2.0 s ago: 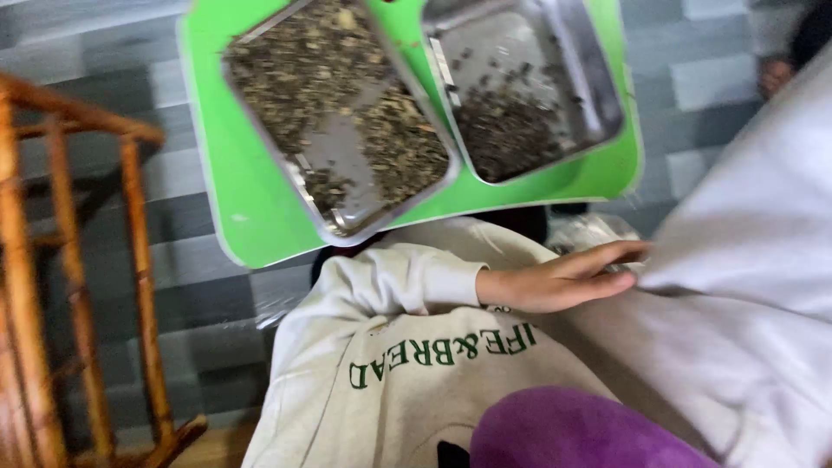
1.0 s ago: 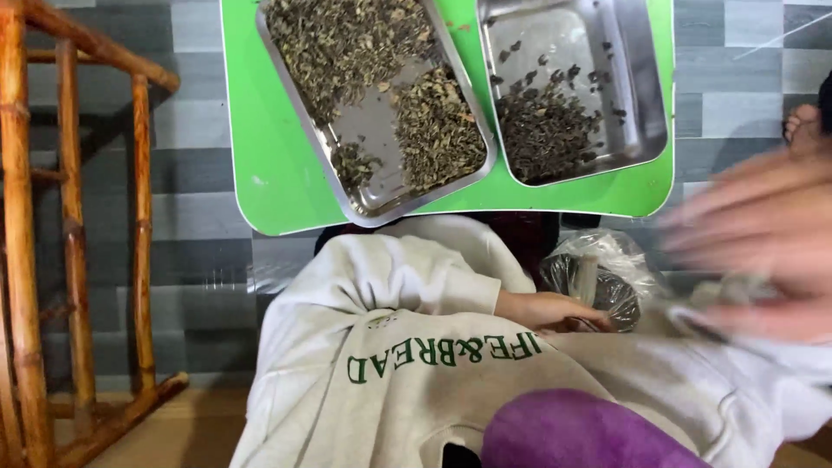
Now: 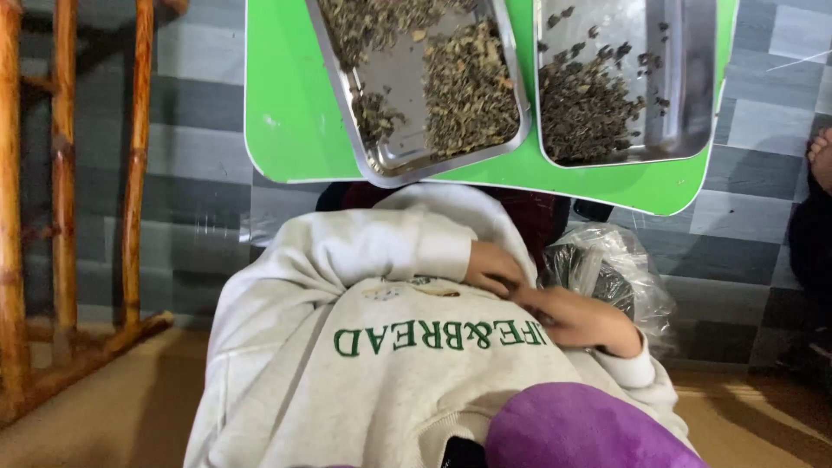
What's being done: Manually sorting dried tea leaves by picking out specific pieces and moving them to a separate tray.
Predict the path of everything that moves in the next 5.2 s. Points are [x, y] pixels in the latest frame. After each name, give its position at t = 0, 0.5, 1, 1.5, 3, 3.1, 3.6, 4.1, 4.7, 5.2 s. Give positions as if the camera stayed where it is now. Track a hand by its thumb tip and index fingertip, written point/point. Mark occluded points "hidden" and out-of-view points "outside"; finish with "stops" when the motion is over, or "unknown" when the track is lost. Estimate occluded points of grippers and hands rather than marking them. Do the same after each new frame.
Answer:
left hand: [512, 299]/[523, 297] [505, 260]/[533, 247] [438, 133]/[478, 103] [331, 111]/[426, 70] [340, 104]/[337, 86] [343, 102]/[339, 84] [355, 100]/[358, 90] [364, 89]/[359, 93] [367, 106]/[354, 95] [318, 175]/[315, 163]
right hand: [524, 328]/[511, 317] [528, 292]/[525, 283] [474, 196]/[481, 169] [434, 150]/[448, 141] [388, 114]/[388, 113] [396, 109]/[388, 104] [391, 102]/[391, 103] [385, 110]/[386, 99] [661, 121]/[655, 112] [551, 151]/[553, 159]

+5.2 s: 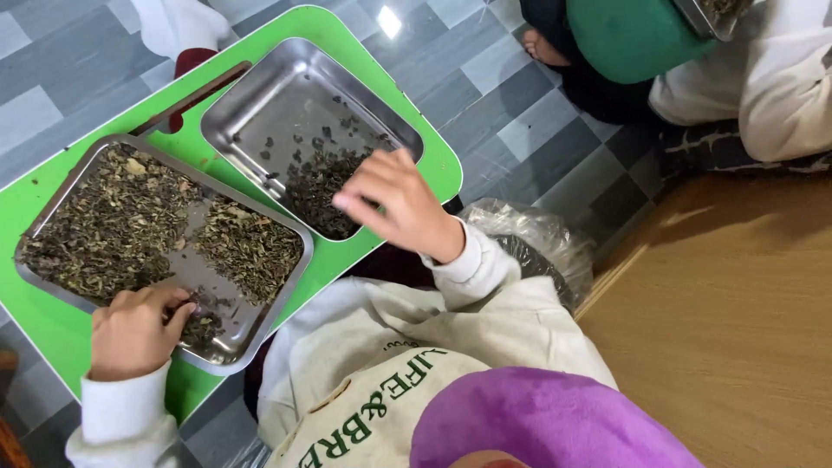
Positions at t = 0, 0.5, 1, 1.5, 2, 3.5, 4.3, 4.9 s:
left hand: [190, 307]/[183, 297] [214, 243]/[205, 232] [212, 242]/[205, 228] [211, 243]/[207, 230] [225, 187]/[220, 186] [206, 235]/[209, 230] [214, 239]/[209, 230] [220, 241]/[224, 236]
right hand: [335, 204]/[349, 205] [365, 327]/[378, 337] [342, 400]/[289, 380] [317, 404]/[254, 411] [364, 281]/[356, 250] [234, 262]/[229, 249] [273, 211]/[256, 209] [346, 185]/[342, 175]

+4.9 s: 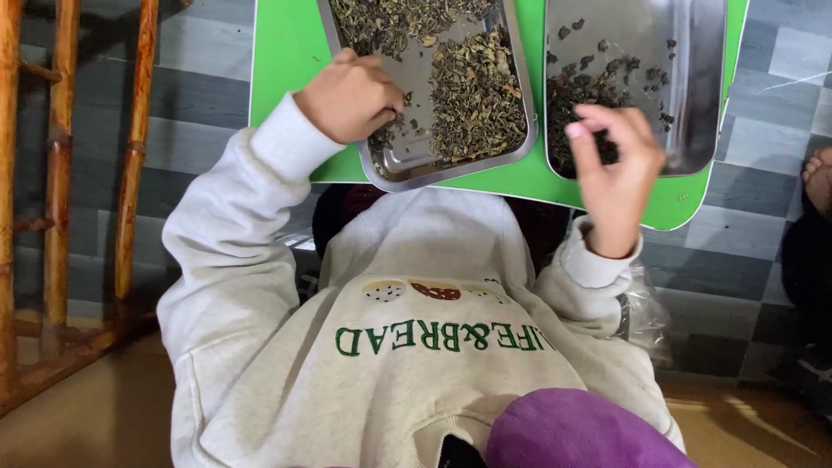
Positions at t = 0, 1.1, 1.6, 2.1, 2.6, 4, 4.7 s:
left hand: [391, 114]/[396, 111] [364, 104]/[375, 93] [452, 221]/[441, 208] [392, 104]/[388, 94] [384, 115]/[389, 108] [376, 124]/[374, 119] [402, 141]/[399, 137]
right hand: [572, 123]/[575, 111] [408, 127]/[416, 127] [425, 183]/[420, 209] [647, 108]/[618, 150] [416, 153]/[429, 143] [389, 154]/[390, 147] [598, 113]/[602, 108]

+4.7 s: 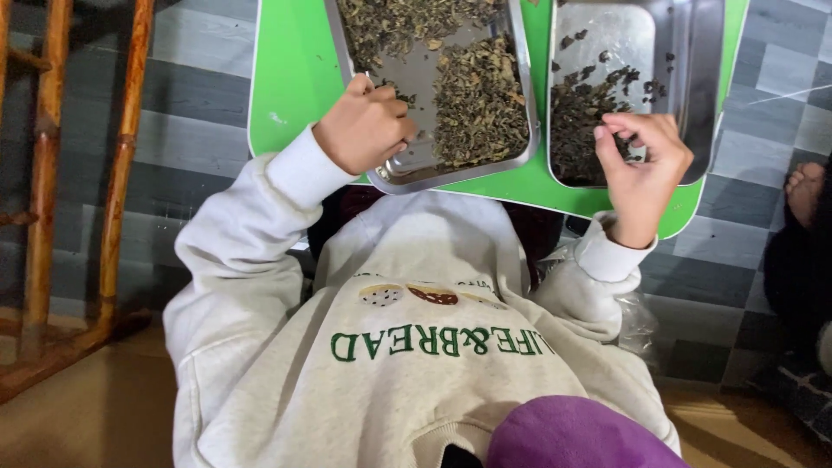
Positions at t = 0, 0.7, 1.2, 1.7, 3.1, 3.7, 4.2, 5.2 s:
left hand: [402, 144]/[399, 140] [394, 123]/[385, 119] [400, 154]/[402, 135] [393, 129]/[401, 125] [399, 91]/[407, 94] [398, 96]/[396, 88] [387, 88]/[389, 91] [392, 106]/[396, 96]
right hand: [598, 124]/[602, 119] [408, 202]/[406, 203] [410, 206]/[409, 193] [415, 206]/[412, 192] [466, 159]/[464, 154] [454, 179]/[451, 174] [448, 190]/[445, 184] [443, 197]/[440, 192]

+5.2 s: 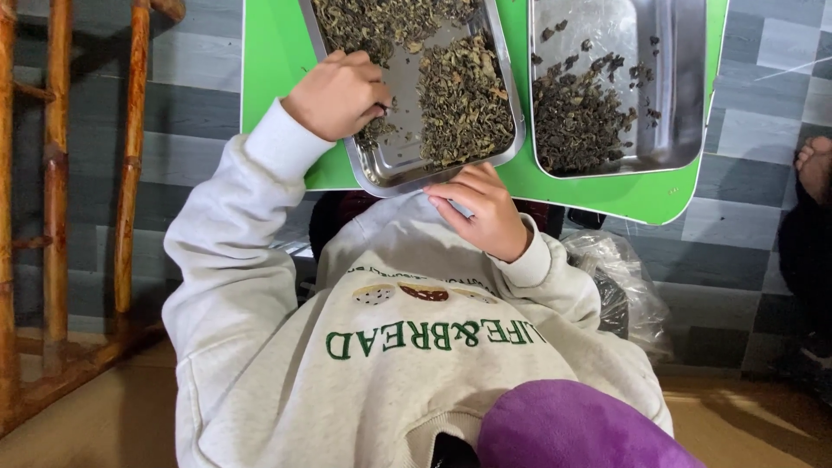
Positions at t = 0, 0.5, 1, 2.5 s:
left hand: [380, 112]/[383, 101] [373, 98]/[368, 99] [439, 257]/[431, 250] [373, 115]/[377, 106]
right hand: [431, 198]/[427, 193] [433, 227]/[427, 222] [417, 224]/[419, 248] [397, 142]/[394, 116]

